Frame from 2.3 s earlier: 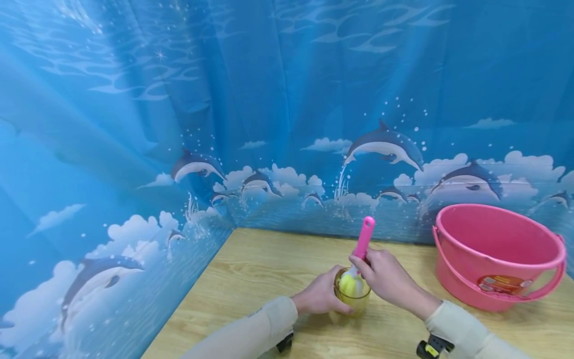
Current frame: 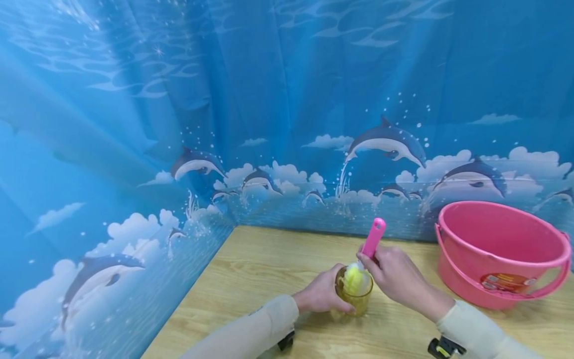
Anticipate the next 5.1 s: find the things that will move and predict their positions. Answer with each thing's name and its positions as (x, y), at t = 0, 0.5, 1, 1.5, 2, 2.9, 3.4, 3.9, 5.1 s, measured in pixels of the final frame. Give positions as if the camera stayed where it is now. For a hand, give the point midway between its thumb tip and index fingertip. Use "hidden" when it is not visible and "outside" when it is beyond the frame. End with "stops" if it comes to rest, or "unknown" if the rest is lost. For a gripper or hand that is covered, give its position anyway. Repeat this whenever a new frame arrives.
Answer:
pink-handled sponge brush: (367, 254) (367, 253) (364, 253) (362, 256) (359, 268) (357, 275) (356, 275) (361, 272) (378, 256)
right hand: (358, 256) (359, 259) (359, 260) (356, 263) (354, 271) (351, 278) (350, 277) (353, 274) (367, 260)

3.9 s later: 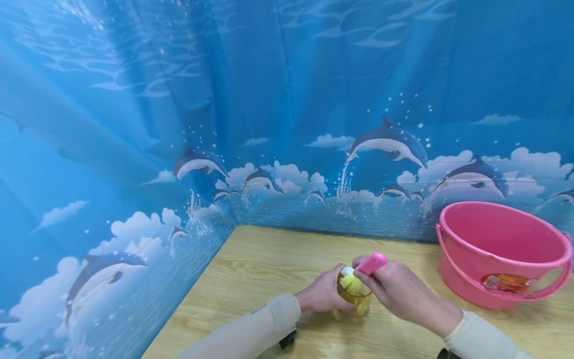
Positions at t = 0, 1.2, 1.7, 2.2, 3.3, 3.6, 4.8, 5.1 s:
pink-handled sponge brush: (362, 271) (379, 256) (379, 251) (379, 251) (409, 239) (428, 241) (407, 293) (409, 301)
right hand: (354, 273) (368, 260) (368, 257) (370, 256) (398, 239) (415, 241) (412, 292) (408, 299)

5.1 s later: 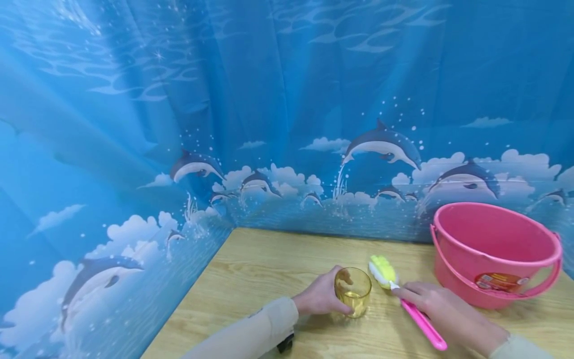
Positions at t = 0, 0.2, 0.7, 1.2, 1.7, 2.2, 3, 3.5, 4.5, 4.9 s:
yellow transparent cup: (352, 292) (353, 292) (353, 292) (352, 292) (353, 292) (352, 292) (354, 287) (362, 287) (363, 286) (369, 275)
pink-handled sponge brush: (404, 301) (404, 306) (404, 310) (402, 313) (401, 313) (398, 312) (399, 307) stops
left hand: (352, 297) (352, 297) (353, 297) (353, 297) (353, 297) (353, 297) (355, 293) (362, 293) (364, 293) (371, 283)
right hand: (404, 299) (402, 306) (401, 316) (397, 320) (397, 319) (391, 316) (397, 306) (432, 270) unknown

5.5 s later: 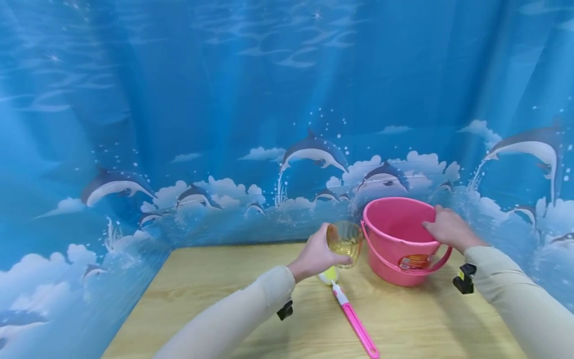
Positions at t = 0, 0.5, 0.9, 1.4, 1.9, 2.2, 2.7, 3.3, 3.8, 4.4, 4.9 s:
yellow transparent cup: (343, 244) (362, 226) (368, 215) (372, 206) (378, 210) (379, 210) (383, 211) (388, 212) (390, 213) (393, 213) (383, 207)
left hand: (347, 248) (364, 228) (368, 214) (372, 206) (380, 209) (379, 211) (382, 212) (384, 213) (386, 214) (388, 216) (384, 209)

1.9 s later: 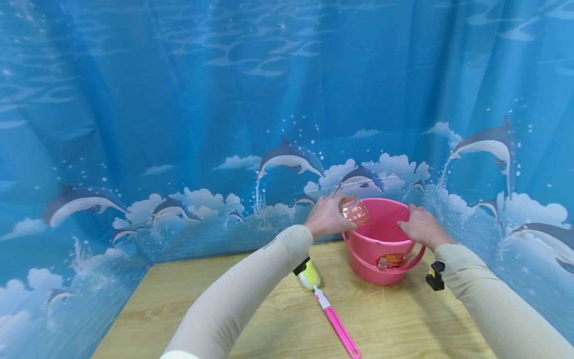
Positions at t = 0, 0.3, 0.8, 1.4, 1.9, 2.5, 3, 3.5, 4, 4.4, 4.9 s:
yellow transparent cup: (353, 211) (355, 212) (359, 213) (363, 214) (366, 214) (368, 214) (358, 209) (338, 210) (309, 221) (290, 247) (281, 275)
left hand: (355, 211) (355, 212) (357, 214) (360, 215) (361, 216) (363, 217) (359, 211) (339, 209) (310, 223) (291, 249) (281, 276)

